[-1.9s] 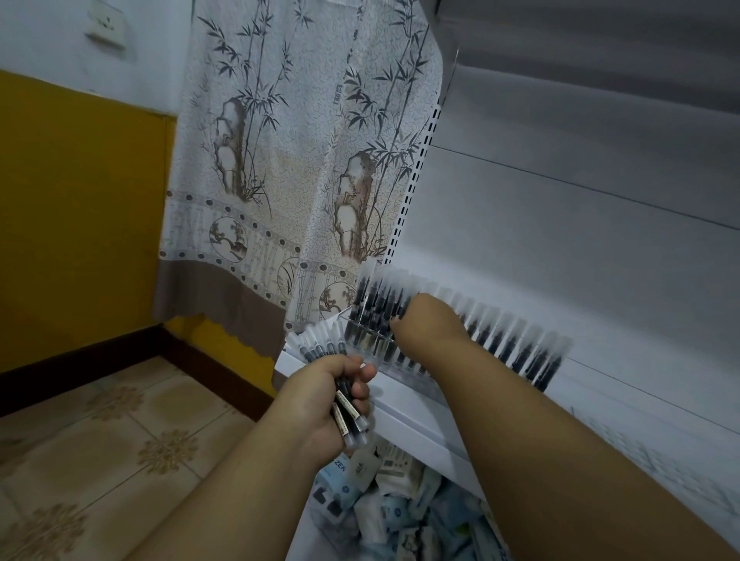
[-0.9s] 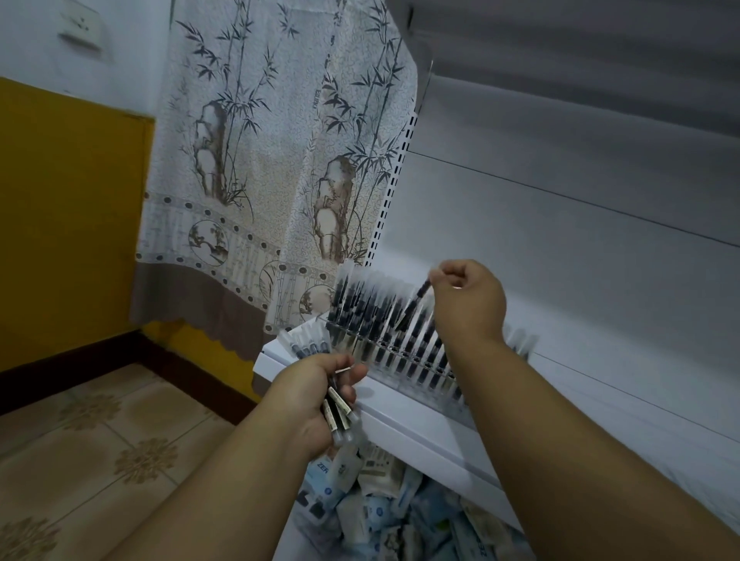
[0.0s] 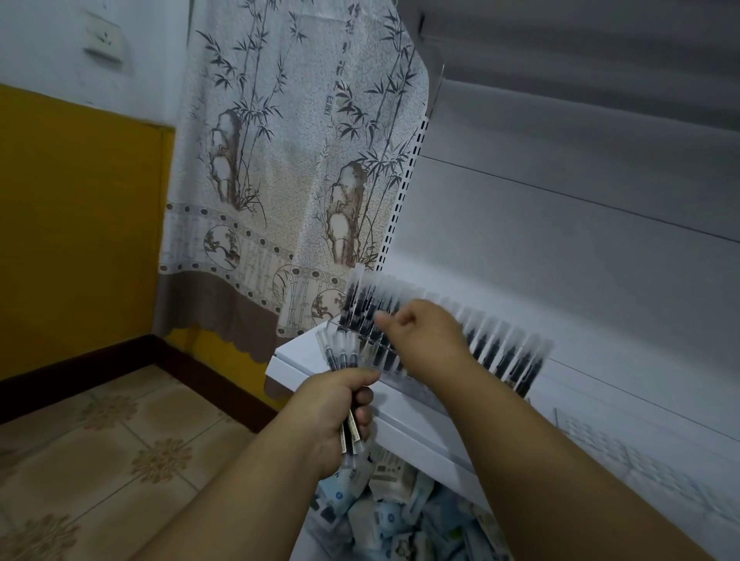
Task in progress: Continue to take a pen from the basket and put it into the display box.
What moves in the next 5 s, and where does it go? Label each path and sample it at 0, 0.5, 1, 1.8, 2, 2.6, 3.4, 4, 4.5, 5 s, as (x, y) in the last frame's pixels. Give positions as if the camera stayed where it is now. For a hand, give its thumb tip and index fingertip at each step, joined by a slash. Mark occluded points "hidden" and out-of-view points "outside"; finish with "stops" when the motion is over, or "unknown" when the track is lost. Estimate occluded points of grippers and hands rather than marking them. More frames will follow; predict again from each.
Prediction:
bunch of black pens: (347, 397) (347, 413) (352, 404) (355, 402) (369, 400) (368, 406) (385, 410) (394, 413) (400, 411) (393, 411)
black pen with clear cap: hidden (400, 365) (428, 313) hidden hidden hidden hidden hidden hidden hidden
black pen with clear cap: hidden hidden hidden hidden (379, 375) (440, 326) (428, 332) hidden hidden hidden
black pen with clear cap: hidden hidden hidden hidden hidden hidden hidden hidden (440, 349) (448, 330)
left hand: (377, 376)/(365, 384) (378, 389)/(390, 397) (378, 380)/(383, 381) (377, 385)/(388, 379) (394, 386)/(404, 377) (392, 380)/(397, 383) (417, 385)/(407, 397) (423, 384)/(416, 387) (423, 364)/(425, 391) (417, 366)/(411, 392)
right hand: (375, 313)/(394, 338) (436, 308)/(433, 314) (452, 272)/(455, 264) (424, 290)/(426, 282) (388, 326)/(389, 318) (467, 277)/(479, 278) (437, 293)/(433, 294) (385, 331)/(393, 327) (476, 290)/(482, 289) (468, 287)/(472, 292)

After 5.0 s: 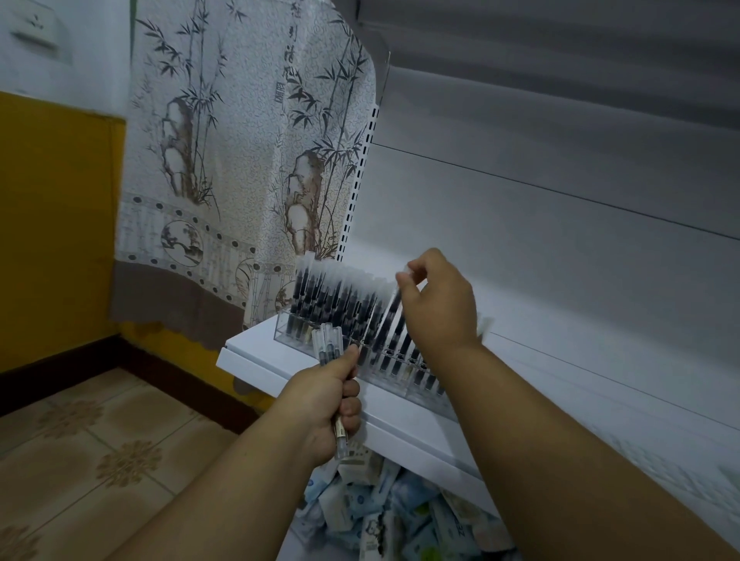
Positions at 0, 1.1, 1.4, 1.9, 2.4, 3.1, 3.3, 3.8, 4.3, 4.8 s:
bunch of black pens: (336, 392) (349, 392) (342, 391) (365, 391) hidden hidden hidden hidden hidden hidden
black pen with clear cap: hidden (417, 310) (396, 329) hidden hidden hidden hidden hidden hidden hidden
black pen with clear cap: hidden hidden hidden (373, 373) (426, 315) (417, 326) (415, 334) (425, 329) (416, 324) (420, 325)
black pen with clear cap: hidden hidden hidden hidden (346, 396) (351, 399) (356, 394) (360, 390) (359, 399) (363, 397)
left hand: (361, 348)/(354, 373) (358, 352)/(377, 365) (351, 352)/(370, 365) (380, 343)/(405, 360) (358, 354)/(382, 367) (368, 360)/(386, 369) (373, 358)/(388, 362) (377, 359)/(393, 360) (376, 366)/(390, 368) (381, 363)/(396, 365)
right hand: (407, 269)/(411, 274) (442, 261)/(450, 265) (403, 294)/(411, 298) (383, 317)/(382, 323) (460, 271)/(462, 266) (427, 292)/(427, 292) (424, 292)/(421, 300) (441, 291)/(444, 301) (421, 273)/(437, 295) (420, 269)/(440, 307)

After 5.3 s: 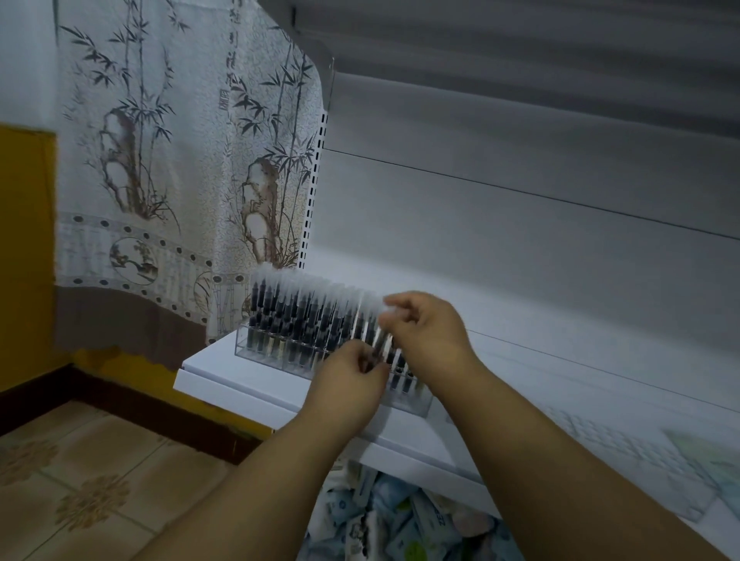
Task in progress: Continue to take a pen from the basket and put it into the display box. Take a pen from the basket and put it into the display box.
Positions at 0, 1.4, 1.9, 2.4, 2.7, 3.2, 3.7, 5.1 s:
black pen with clear cap: (377, 347) (373, 331) hidden hidden hidden hidden hidden hidden
left hand: (376, 362)/(374, 362) (341, 406)/(352, 380) (339, 404)/(351, 365) outside/(57, 553) outside outside outside outside
right hand: (390, 305)/(392, 293) (391, 293)/(395, 298) (386, 315)/(394, 276) (118, 489)/(127, 429) outside outside outside outside

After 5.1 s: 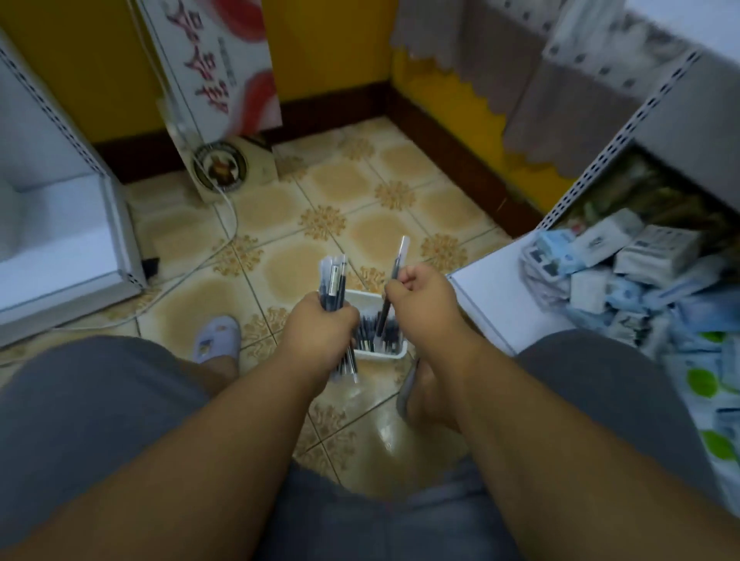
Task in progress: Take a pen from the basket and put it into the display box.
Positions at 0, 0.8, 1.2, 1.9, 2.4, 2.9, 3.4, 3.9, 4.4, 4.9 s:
bunch of black pens: (338, 317) (705, 270) outside outside outside outside outside outside outside outside
black pen with clear cap: (391, 288) outside hidden outside hidden hidden hidden hidden hidden hidden
left hand: (350, 312)/(347, 314) outside outside outside outside outside outside outside outside outside
right hand: (390, 284)/(397, 291) outside unknown

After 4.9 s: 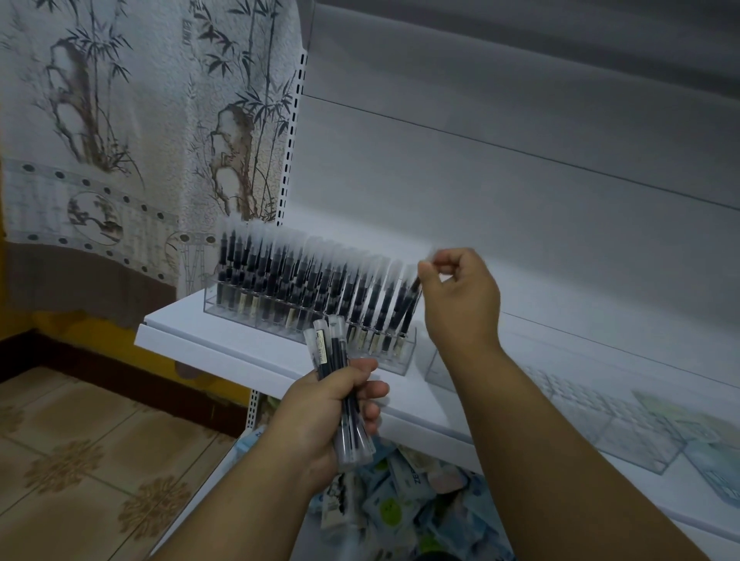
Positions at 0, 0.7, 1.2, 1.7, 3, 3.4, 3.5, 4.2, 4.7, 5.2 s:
bunch of black pens: (342, 391) (353, 393) (342, 393) (342, 393) (409, 395) (427, 381) (427, 376) (417, 379) stops
black pen with clear cap: hidden (360, 381) (424, 293) (418, 298) hidden hidden hidden hidden hidden hidden
black pen with clear cap: hidden hidden hidden hidden (418, 387) (478, 330) (482, 326) (471, 303) (460, 316) (462, 323)
left hand: (368, 371)/(377, 365) (377, 383)/(395, 371) (368, 352)/(376, 371) (365, 352)/(373, 370) (438, 355)/(448, 387) (457, 352)/(462, 362) (457, 346)/(462, 360) (438, 346)/(454, 359) (440, 345)/(459, 361) (445, 342)/(466, 361)
right hand: (418, 269)/(424, 269) (350, 339)/(357, 345) (452, 248)/(456, 255) (440, 254)/(445, 259) (429, 323)/(427, 333) (493, 316)/(491, 294) (486, 340)/(481, 312) (473, 297)/(475, 303) (454, 320)/(470, 333) (458, 311)/(472, 320)

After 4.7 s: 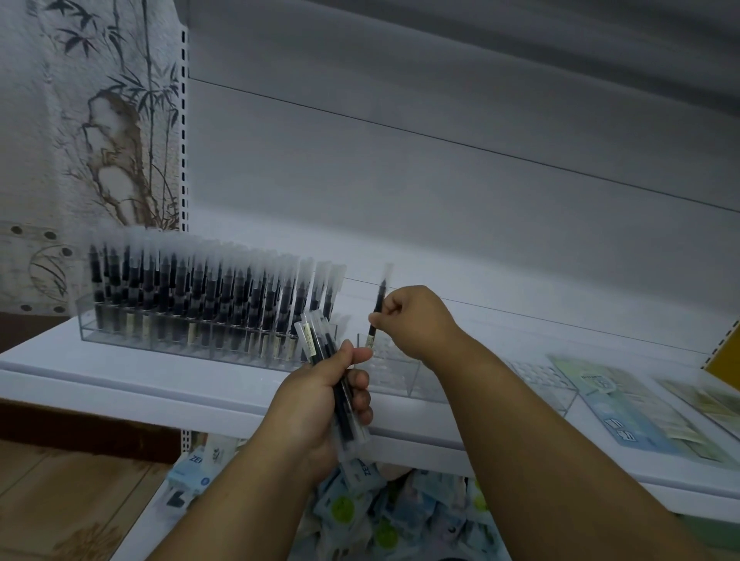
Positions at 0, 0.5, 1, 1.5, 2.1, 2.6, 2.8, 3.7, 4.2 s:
bunch of black pens: (334, 385) (335, 385) (334, 376) (335, 380) (348, 387) (358, 386) (356, 376) (349, 385) (360, 387)
black pen with clear cap: hidden hidden (388, 321) (403, 303) (387, 317) hidden hidden (393, 319) (393, 319)
black pen with clear cap: hidden hidden hidden hidden hidden (386, 349) (388, 335) (407, 318) (407, 322)
left hand: (354, 343)/(375, 356) (356, 340)/(381, 355) (364, 350)/(379, 350) (361, 351)/(376, 352) (373, 354)/(390, 359) (383, 345)/(409, 363) (380, 342)/(402, 355) (374, 351)/(392, 365) (387, 361)/(404, 366)
right hand: (373, 312)/(389, 324) (373, 304)/(389, 311) (409, 270)/(415, 264) (425, 260)/(426, 260) (398, 274)/(400, 273) (393, 297)/(394, 288) (407, 303)/(394, 293) (397, 335)/(416, 343) (411, 312)/(420, 329)

